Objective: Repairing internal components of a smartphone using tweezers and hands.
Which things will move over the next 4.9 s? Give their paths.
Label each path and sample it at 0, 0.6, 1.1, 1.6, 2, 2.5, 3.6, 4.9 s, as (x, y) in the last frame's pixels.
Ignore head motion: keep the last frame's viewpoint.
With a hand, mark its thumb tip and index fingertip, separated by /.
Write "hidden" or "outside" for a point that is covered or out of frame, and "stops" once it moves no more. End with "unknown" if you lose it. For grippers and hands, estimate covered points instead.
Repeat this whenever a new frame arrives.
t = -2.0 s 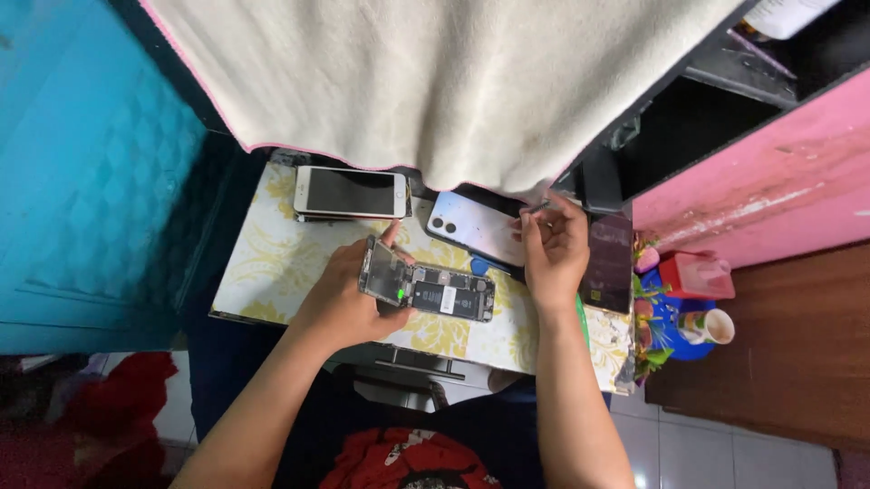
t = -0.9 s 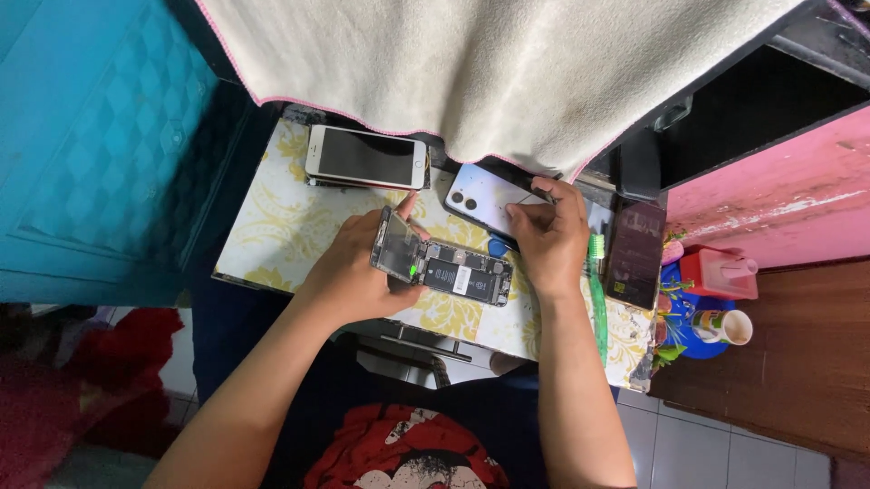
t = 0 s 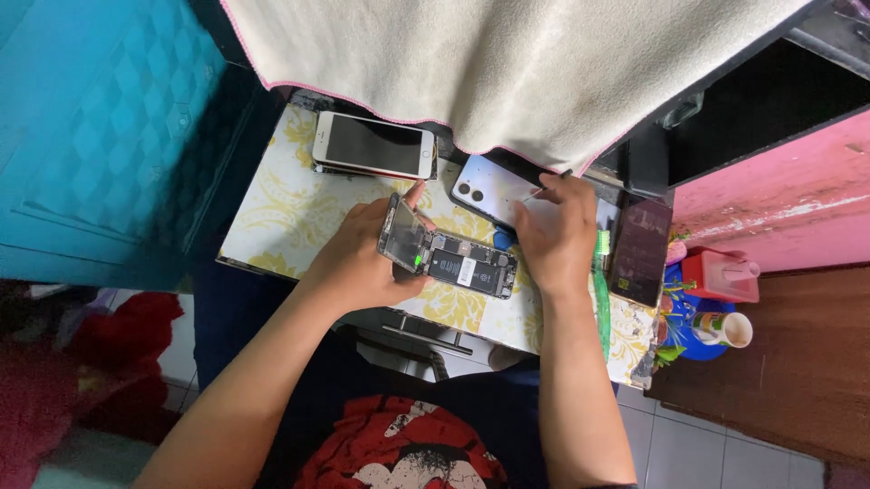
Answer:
opened phone body with battery: (472, 266) (451, 264) (442, 249) (444, 255) (445, 259) (447, 265) (476, 269) (466, 282)
small black screwdriver: (545, 193) (466, 224) hidden hidden hidden hidden (473, 227) (473, 227)
right hand: (522, 204)/(546, 179) (474, 244)/(467, 238) (434, 261)/(445, 240) (434, 255)/(452, 253) (440, 262)/(449, 251) (453, 252)/(455, 242) (535, 227)/(532, 235) (501, 277)/(510, 266)

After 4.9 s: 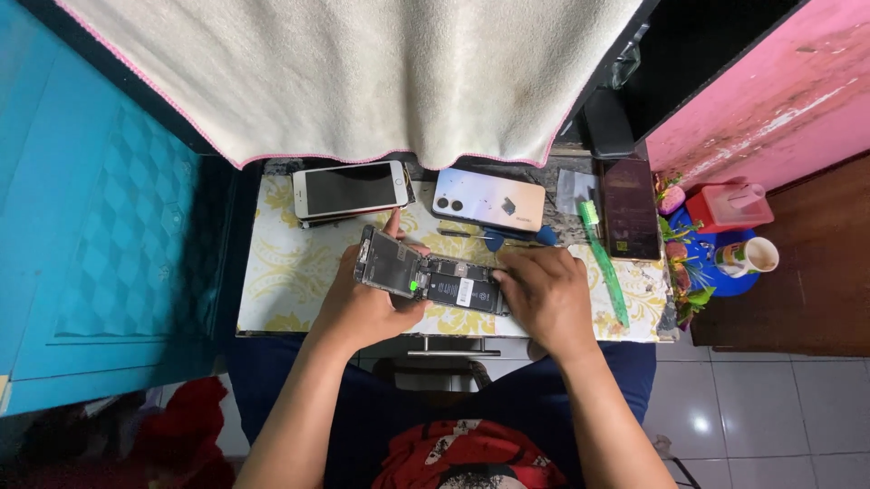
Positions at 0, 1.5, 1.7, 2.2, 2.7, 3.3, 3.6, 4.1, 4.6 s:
opened phone body with battery: (465, 287) (469, 287) (468, 286) (453, 283) (454, 280) stops
blue plastic pry tool: hidden hidden hidden (506, 255) (509, 257) (466, 279) (467, 276) (466, 270) (447, 273)
right hand: (497, 272)/(502, 259) (518, 242)/(523, 240) (517, 240)/(521, 239) (499, 268)/(492, 261) (503, 266)/(495, 260) (463, 285)/(467, 282) (459, 281)/(461, 277) (465, 274)/(460, 268) (461, 286)/(456, 289)

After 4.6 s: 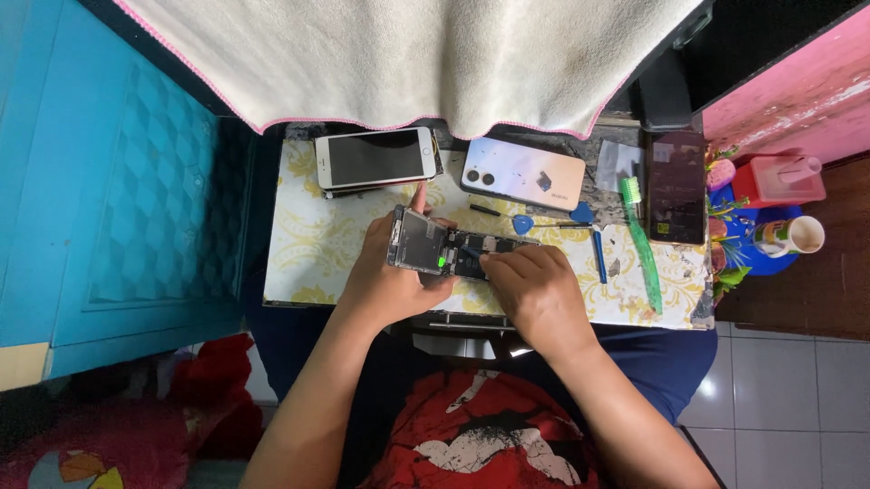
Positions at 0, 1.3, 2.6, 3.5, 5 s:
left hand: (450, 284)/(423, 184) (451, 283)/(424, 185) (451, 284)/(426, 184) (451, 284)/(440, 197) (454, 242)/(457, 233)

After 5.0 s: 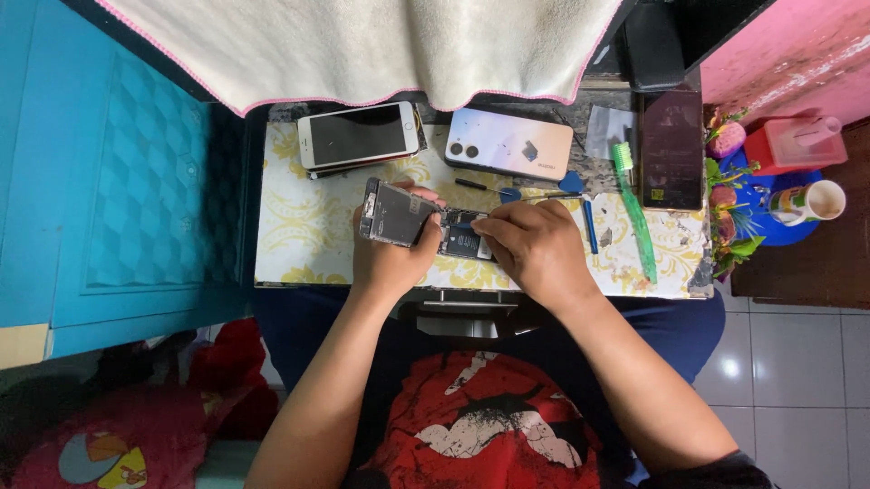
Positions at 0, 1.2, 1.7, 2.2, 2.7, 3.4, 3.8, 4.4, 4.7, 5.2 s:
right hand: (486, 227)/(478, 228) (483, 217)/(474, 225) (480, 235)/(479, 241) (472, 255)/(463, 245) (479, 244)/(472, 232) (488, 239)/(474, 228) (483, 225)/(476, 216) (474, 220)/(474, 217) (473, 222)/(474, 219) (472, 226)/(472, 226)

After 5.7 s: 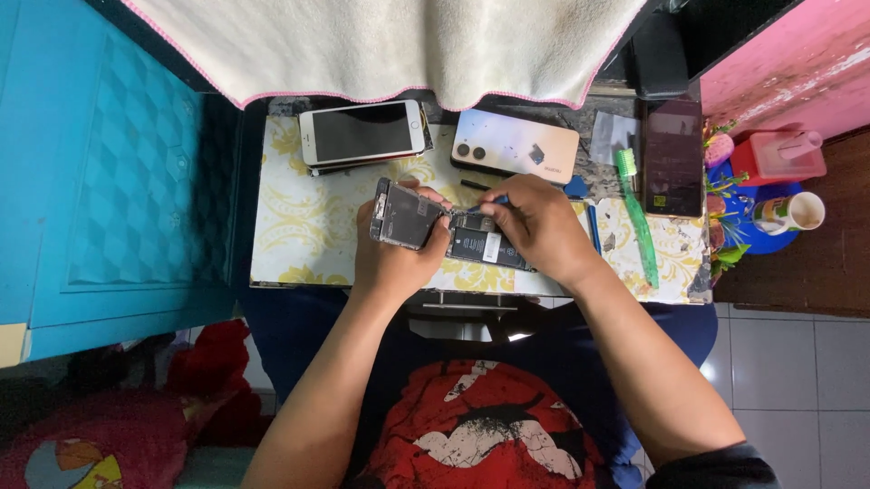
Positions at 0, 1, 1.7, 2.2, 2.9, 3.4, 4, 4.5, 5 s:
black phone screen assembly: (408, 216) (409, 215) (409, 216) (410, 215) (411, 216) (398, 217) (396, 208) (412, 191) (462, 201)
opened phone body with battery: (484, 240) (466, 242) (465, 242) (458, 246) (461, 252) (470, 244) (479, 242) (486, 255) (506, 261)
left hand: (446, 221)/(447, 208) (442, 220)/(440, 209) (443, 221)/(441, 210) (440, 222)/(439, 211) (441, 223)/(440, 211) (444, 213)/(438, 207) (346, 224)/(455, 190) (444, 207)/(448, 160) (502, 214)/(434, 185)
right hand: (483, 204)/(483, 203) (475, 212)/(476, 215) (472, 207)/(476, 207) (469, 201)/(473, 205) (485, 215)/(495, 216) (514, 211)/(518, 207) (508, 220)/(511, 222) (504, 227)/(510, 227) (496, 219)/(516, 179)

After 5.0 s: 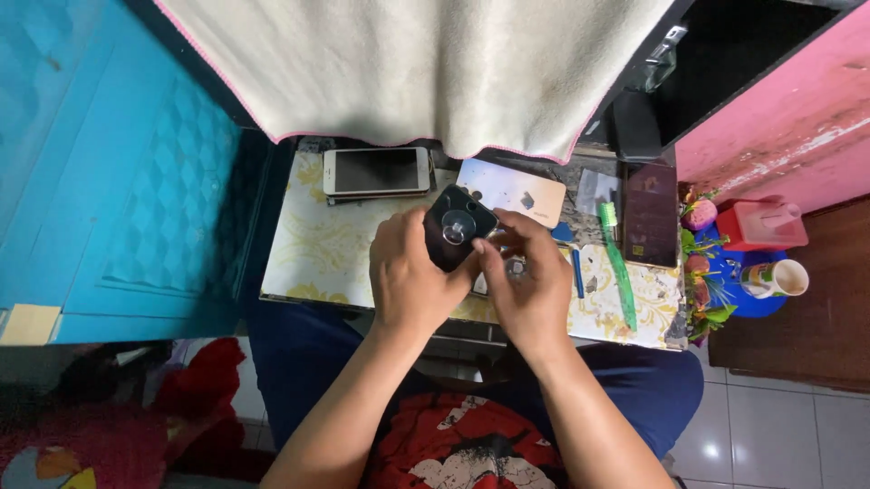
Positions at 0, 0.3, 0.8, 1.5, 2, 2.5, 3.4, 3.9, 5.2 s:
black phone screen assembly: (455, 231) (465, 252) (429, 265) (415, 276) (427, 281) (428, 276) (432, 282) (430, 280) (424, 260)
blue plastic pry tool: (488, 238) (488, 238) (488, 238) (489, 242) (475, 263) (475, 273) (478, 265) (483, 256) hidden
clear suction cup: (457, 227) (473, 231) (432, 243) (416, 256) (426, 260) (425, 261) (429, 265) (429, 263) hidden
left hand: (490, 245)/(432, 215) (467, 261)/(457, 241) (417, 226)/(441, 228) (392, 233)/(426, 235) (405, 255)/(411, 243) (406, 256)/(420, 252) (410, 256)/(428, 263) (406, 248)/(420, 247) (390, 216)/(423, 215)
right hand: (484, 249)/(502, 214) (499, 235)/(502, 211) (528, 219)/(529, 211) (509, 257)/(497, 246) (471, 266)/(463, 257) (466, 266)/(456, 259) (473, 262)/(468, 257) (483, 254)/(472, 252) (597, 231)/(596, 223)

